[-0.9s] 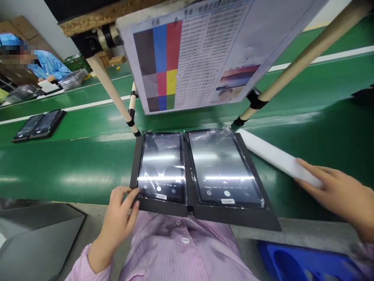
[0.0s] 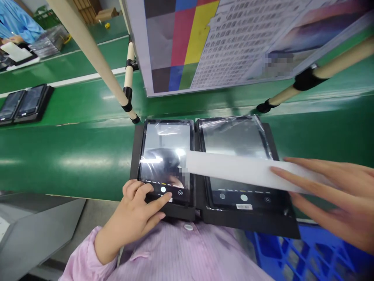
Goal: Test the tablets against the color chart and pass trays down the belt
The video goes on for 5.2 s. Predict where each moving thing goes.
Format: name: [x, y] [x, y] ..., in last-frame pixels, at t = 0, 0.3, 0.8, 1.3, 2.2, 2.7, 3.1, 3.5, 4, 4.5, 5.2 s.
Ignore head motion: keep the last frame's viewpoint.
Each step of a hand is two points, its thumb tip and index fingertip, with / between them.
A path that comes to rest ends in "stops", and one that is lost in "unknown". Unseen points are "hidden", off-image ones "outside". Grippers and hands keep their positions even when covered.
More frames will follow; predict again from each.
white foam strip: [280, 175] [277, 170] [284, 168] outside [331, 181] [356, 202] stops
black tablet tray: [199, 176] [199, 176] [199, 176] [199, 176] [199, 176] [210, 180] outside stops
black tablet in plastic film: [167, 162] [167, 162] [167, 162] [167, 162] [167, 162] [167, 162] [158, 157] [165, 165] [192, 159] [210, 148] [199, 173]
left hand: [158, 207]/[167, 195] [157, 203]/[164, 191] [162, 213]/[170, 198] [244, 219]/[251, 204] [174, 212]/[180, 200] [154, 192]/[140, 159] [133, 175]/[125, 155] [140, 176]/[140, 157] [140, 213]/[132, 174] [197, 200]/[124, 190] [135, 210]/[125, 170]
right hand: [286, 183]/[270, 167] [289, 179]/[274, 162] [287, 178]/[273, 159] outside [310, 176]/[332, 162] [273, 194]/[283, 164] [289, 189]/[292, 163] [238, 187]/[232, 160] [328, 205]/[238, 163] unknown

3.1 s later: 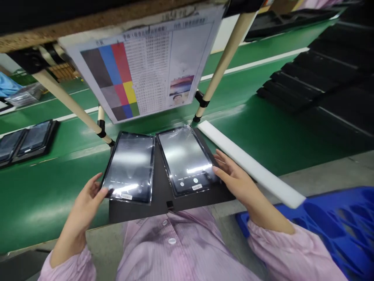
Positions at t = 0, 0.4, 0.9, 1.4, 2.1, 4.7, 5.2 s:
black tablet in plastic film: [131, 167] [135, 171] [143, 155] [149, 145] [145, 160] [139, 173] [139, 173]
black tablet tray: [23, 144] [23, 144] [23, 144] [23, 144] [23, 144] hidden [60, 162]
left hand: [110, 183]/[104, 173] [114, 181]/[116, 170] [111, 198]/[105, 175] [155, 184]/[96, 176] [106, 192]/[99, 172] unknown
right hand: [212, 165]/[214, 150] [179, 169]/[176, 154] [184, 152]/[165, 150] [190, 149]/[170, 147] [201, 163]/[181, 126] unknown

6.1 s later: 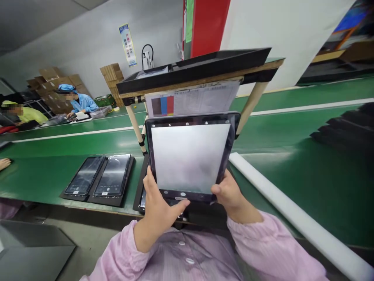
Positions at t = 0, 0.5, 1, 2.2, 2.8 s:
black tablet in plastic film: [190, 158] [189, 157] [186, 157] [215, 188] [210, 185]
left hand: [183, 195]/[147, 166] [185, 196]/[147, 171] [187, 198]/[145, 172] [194, 180]/[188, 171] [156, 183]/[160, 177]
right hand: [209, 188]/[201, 163] [208, 187]/[196, 169] [205, 187]/[192, 170] [240, 162]/[233, 154] [218, 184]/[207, 176]

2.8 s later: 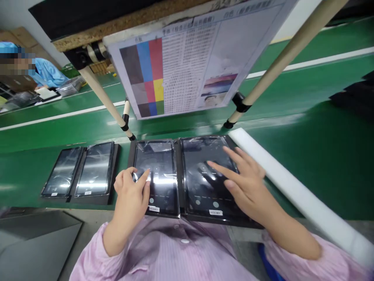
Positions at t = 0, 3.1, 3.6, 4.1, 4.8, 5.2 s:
white foam strip: [298, 194] hidden [275, 170] [239, 172] [235, 165] [278, 165]
black tablet tray: [81, 173] [178, 179] [183, 179] stops
left hand: [144, 181]/[149, 171] [107, 199]/[114, 191] [118, 195]/[119, 184] [139, 212]/[148, 202] [125, 208]/[136, 186] [198, 209]/[211, 203]

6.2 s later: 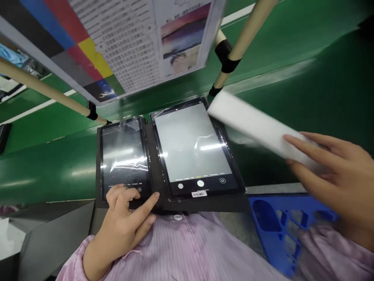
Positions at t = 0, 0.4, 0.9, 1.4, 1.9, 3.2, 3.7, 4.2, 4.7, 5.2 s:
white foam strip: [286, 142] [249, 149] [289, 184] stops
black tablet tray: [157, 162] [157, 162] [151, 165] [149, 168] stops
black tablet in plastic film: [124, 158] [124, 158] [124, 158] [125, 162] [121, 151] [113, 160] [127, 167] [117, 170] stops
black tablet in plastic film: [194, 148] [194, 148] [194, 148] [194, 148] [194, 148] [194, 148] [194, 148] [192, 152] [206, 163] [123, 162]
left hand: [146, 208]/[155, 195] [131, 206]/[137, 194] [113, 187]/[85, 166] [88, 175]/[102, 164] [69, 198]/[82, 171] [69, 185]/[75, 161] [73, 193]/[84, 167] [98, 183]/[82, 163] [179, 211]/[165, 172] [130, 218]/[49, 191]
right hand: [283, 156]/[279, 140] [242, 157]/[249, 138] [216, 172]/[220, 144] [207, 162]/[219, 138] [146, 177]/[146, 143] [121, 196]/[118, 127] [123, 203]/[143, 100] [222, 141]/[221, 132] [233, 139]/[231, 113] [183, 200]/[161, 134]

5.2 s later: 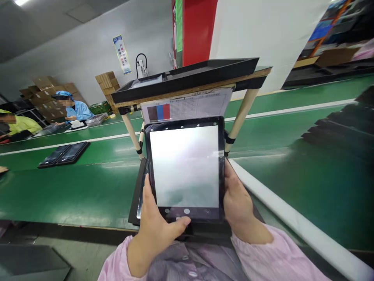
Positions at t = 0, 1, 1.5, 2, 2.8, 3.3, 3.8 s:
black tablet in plastic film: [186, 170] [180, 168] [187, 187] [222, 196] [218, 194] stops
left hand: [184, 213]/[143, 176] [178, 209]/[142, 179] [152, 190]/[149, 178] [197, 184]/[190, 176] [154, 187]/[155, 181] [163, 192]/[167, 186] [148, 191]/[146, 180]
right hand: [229, 170]/[212, 156] [214, 171]/[187, 172] [235, 176]/[227, 141] [254, 159]/[236, 155] [240, 194]/[224, 183] [246, 196]/[232, 190] [276, 215]/[281, 202]

